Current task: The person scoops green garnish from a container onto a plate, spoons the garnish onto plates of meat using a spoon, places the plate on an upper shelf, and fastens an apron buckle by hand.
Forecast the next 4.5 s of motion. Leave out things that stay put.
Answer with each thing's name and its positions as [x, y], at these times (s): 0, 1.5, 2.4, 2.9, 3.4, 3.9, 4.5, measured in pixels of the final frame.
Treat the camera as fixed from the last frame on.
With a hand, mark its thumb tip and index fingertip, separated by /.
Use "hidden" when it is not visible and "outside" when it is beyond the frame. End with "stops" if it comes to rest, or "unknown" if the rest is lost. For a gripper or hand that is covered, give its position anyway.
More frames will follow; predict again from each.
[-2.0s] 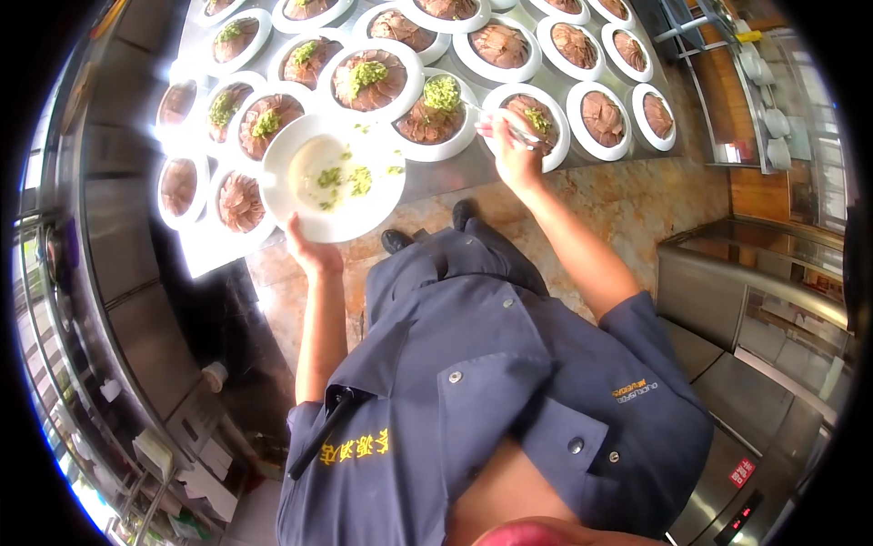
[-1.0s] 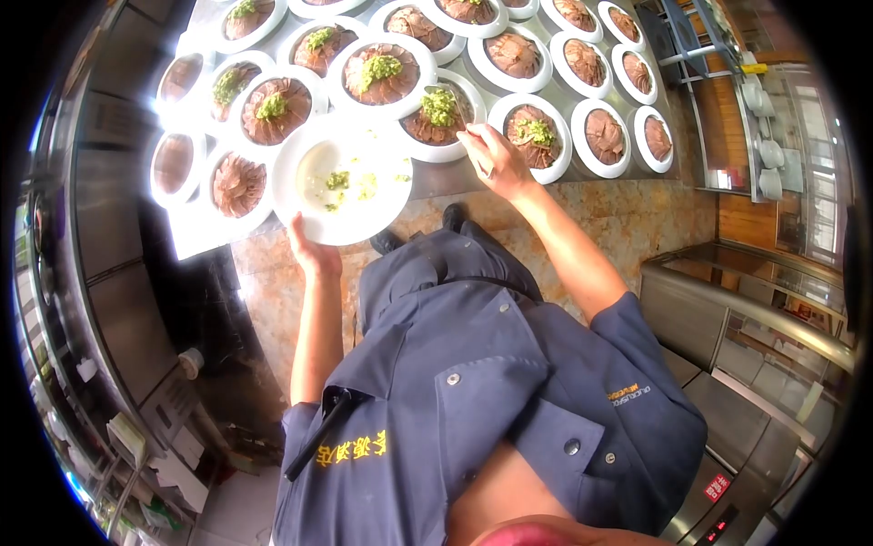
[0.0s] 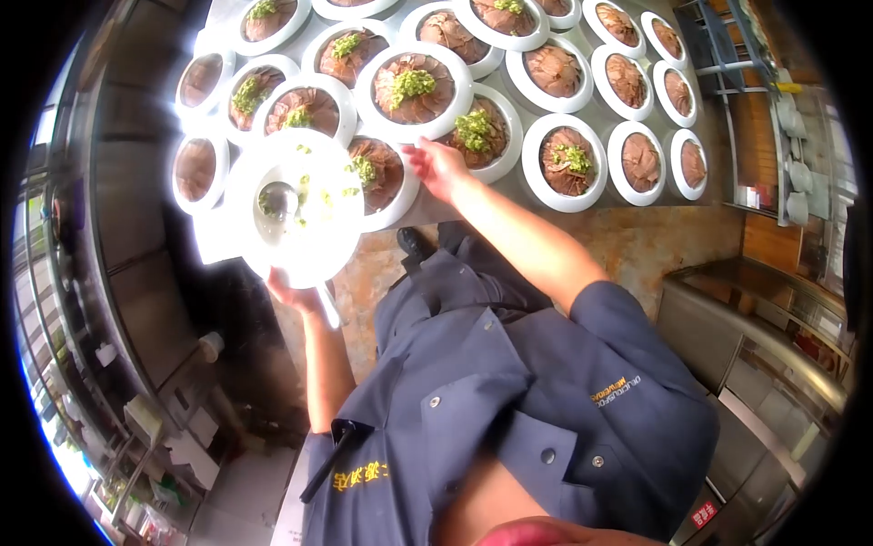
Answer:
white wide-rimmed garnish plate: [295, 207] [324, 192] [150, 296] [101, 268] [89, 259] [75, 212] [82, 111]
long metal spoon: [300, 248] [335, 245] [133, 262] [96, 274] [74, 255] [69, 209] [74, 109]
left hand: [269, 268]/[282, 238] [310, 262]/[318, 246] [161, 343]/[159, 315] [107, 303]/[108, 279] [93, 291]/[95, 272] [72, 243]/[78, 225] [72, 131]/[82, 117]
right hand: [421, 139]/[412, 142] [351, 317]/[361, 322] [172, 288]/[145, 268] [110, 307]/[102, 283] [82, 282]/[75, 264] [74, 228]/[69, 209] [73, 132]/[69, 117]

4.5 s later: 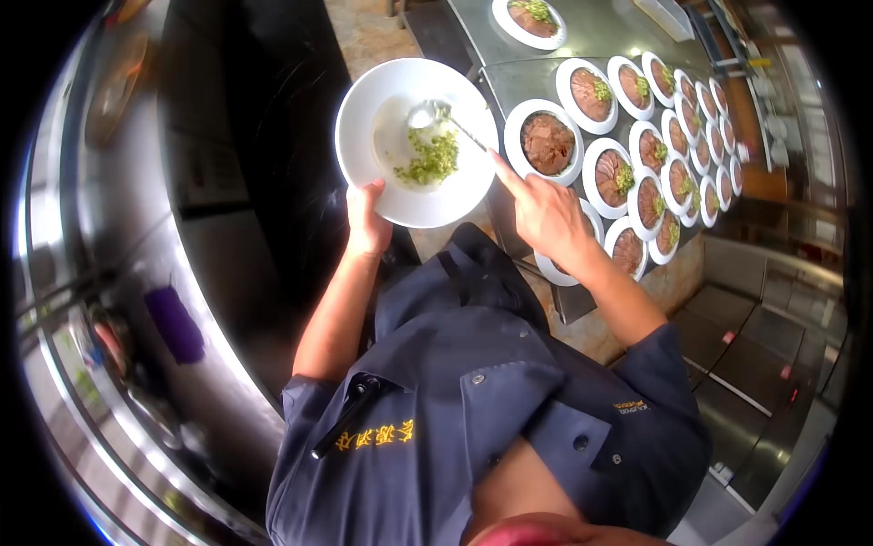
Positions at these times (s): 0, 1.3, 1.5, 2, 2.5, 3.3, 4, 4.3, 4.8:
white wide-rimmed garnish plate: [416, 142] outside outside outside outside outside outside outside outside
long metal spoon: [464, 132] outside outside outside outside outside outside outside outside
left hand: [376, 185]/[382, 157] outside outside outside outside outside outside outside outside
right hand: [526, 196]/[496, 153] outside outside outside outside outside outside outside outside

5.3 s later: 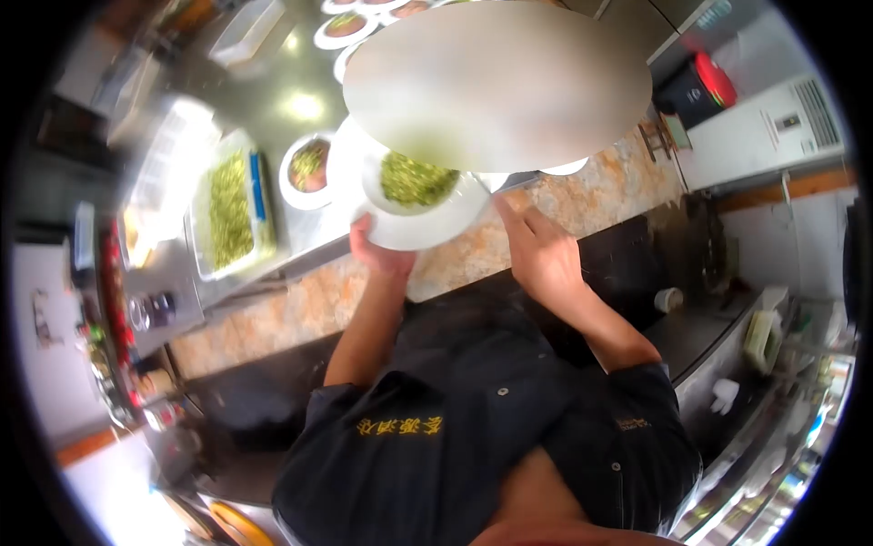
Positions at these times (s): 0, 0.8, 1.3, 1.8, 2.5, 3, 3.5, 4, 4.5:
white wide-rimmed garnish plate: [416, 188] [687, 111] [701, 82] [666, 35] outside outside outside outside outside
long metal spoon: [480, 183] [724, 132] [729, 85] [692, 35] outside outside outside outside outside
left hand: [364, 217]/[377, 180] [672, 103]/[674, 100] [696, 80]/[689, 76] [661, 33]/[653, 32] [654, 5]/[641, 1] outside outside outside outside
right hand: [521, 236]/[503, 200] [734, 161]/[732, 142] [745, 113]/[740, 99] [709, 52]/[700, 40] outside outside outside outside outside

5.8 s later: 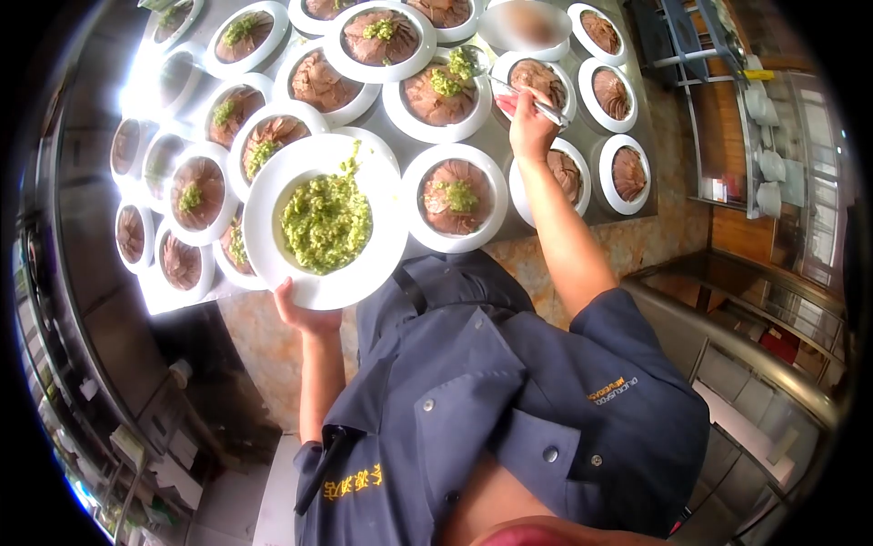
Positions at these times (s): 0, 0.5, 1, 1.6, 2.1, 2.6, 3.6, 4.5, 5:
white wide-rimmed garnish plate: [325, 221] [310, 261] [299, 261] [284, 235] [254, 238] [252, 253] [277, 228] [448, 170] [538, 166]
long metal spoon: [505, 85] [402, 37] [431, 54] [356, 247] [332, 130] [311, 94] [298, 208] [582, 146] [616, 99]
left hand: [284, 282]/[292, 244] [277, 321]/[283, 284] [272, 323]/[274, 287] [261, 296]/[263, 257] [236, 293]/[243, 260] [236, 310]/[238, 278] [253, 282]/[260, 255] [409, 215]/[407, 185] [521, 206]/[505, 180]
right hand: [523, 91]/[513, 87] [404, 41]/[399, 34] [437, 49]/[427, 41] [375, 245]/[364, 242] [353, 123]/[345, 123] [320, 99]/[312, 92] [331, 229]/[307, 222] [611, 153]/[589, 147] [619, 102]/[618, 95]

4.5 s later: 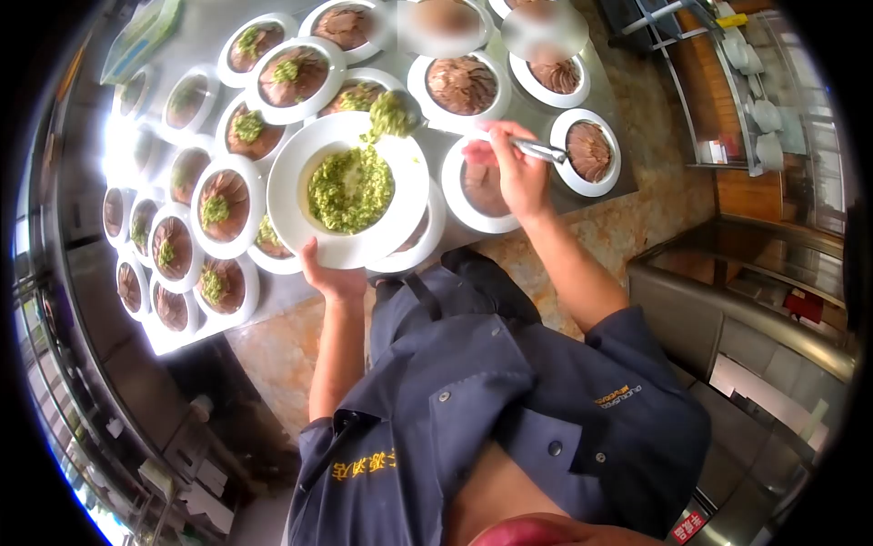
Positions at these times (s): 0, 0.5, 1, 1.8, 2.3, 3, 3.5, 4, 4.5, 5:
white wide-rimmed garnish plate: [348, 190] [448, 164] [466, 158] [540, 181] [530, 216] [530, 238] [479, 267] [482, 268] [487, 262] [520, 239]
long metal spoon: [464, 131] [536, 69] [557, 70] [575, 64] [612, 86] [607, 227] [596, 210] [593, 214] [595, 216] [612, 221]
left hand: [310, 241]/[317, 212] [420, 211]/[413, 186] [453, 201]/[434, 181] [536, 233]/[512, 202] [512, 270]/[497, 237] [517, 284]/[499, 255] [475, 317]/[450, 288] [474, 317]/[455, 289] [477, 310]/[461, 282] [500, 285]/[489, 258]
right hand: [497, 128]/[477, 129] [541, 71]/[538, 64] [558, 74]/[558, 63] [579, 76]/[577, 70] [622, 87]/[610, 82] [626, 214]/[612, 218] [604, 216]/[601, 210] [600, 220]/[597, 213] [600, 223]/[599, 216] [623, 233]/[621, 227]

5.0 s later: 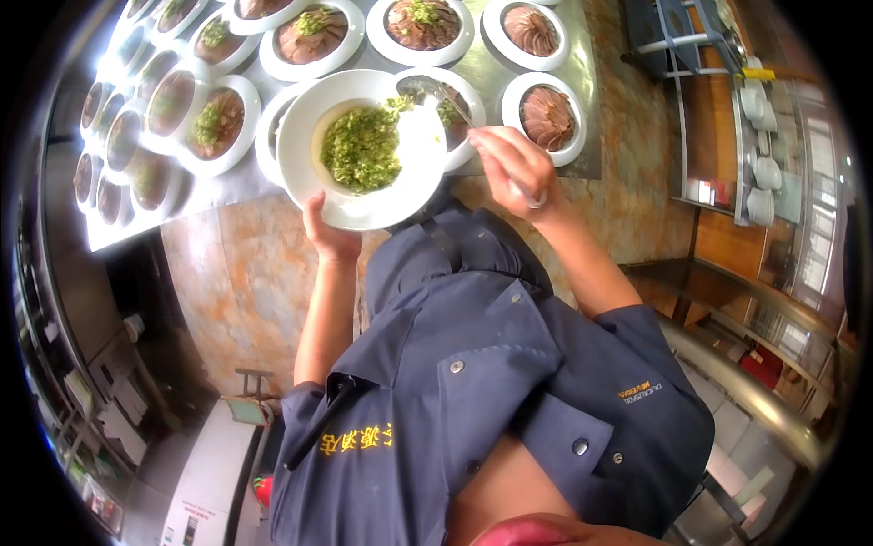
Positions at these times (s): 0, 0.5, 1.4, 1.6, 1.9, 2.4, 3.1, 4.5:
white wide-rimmed garnish plate: [362, 149] [435, 122] [544, 117] [532, 113] [524, 122] [509, 119] [642, 133] [654, 107]
long metal spoon: [467, 123] [492, 142] [641, 126] [643, 123] [647, 131] [627, 132] [692, 144] [656, 33]
left hand: [316, 195]/[324, 167] [387, 142]/[393, 124] [531, 137]/[508, 119] [515, 136]/[495, 118] [503, 146]/[486, 127] [483, 139]/[474, 124] [640, 149]/[623, 132] [673, 142]/[650, 125]
right hand: [490, 147]/[481, 132] [510, 165]/[503, 155] [647, 139]/[646, 132] [646, 136]/[648, 128] [651, 139]/[650, 132] [631, 144]/[632, 134] [692, 157]/[696, 149] [659, 35]/[656, 32]

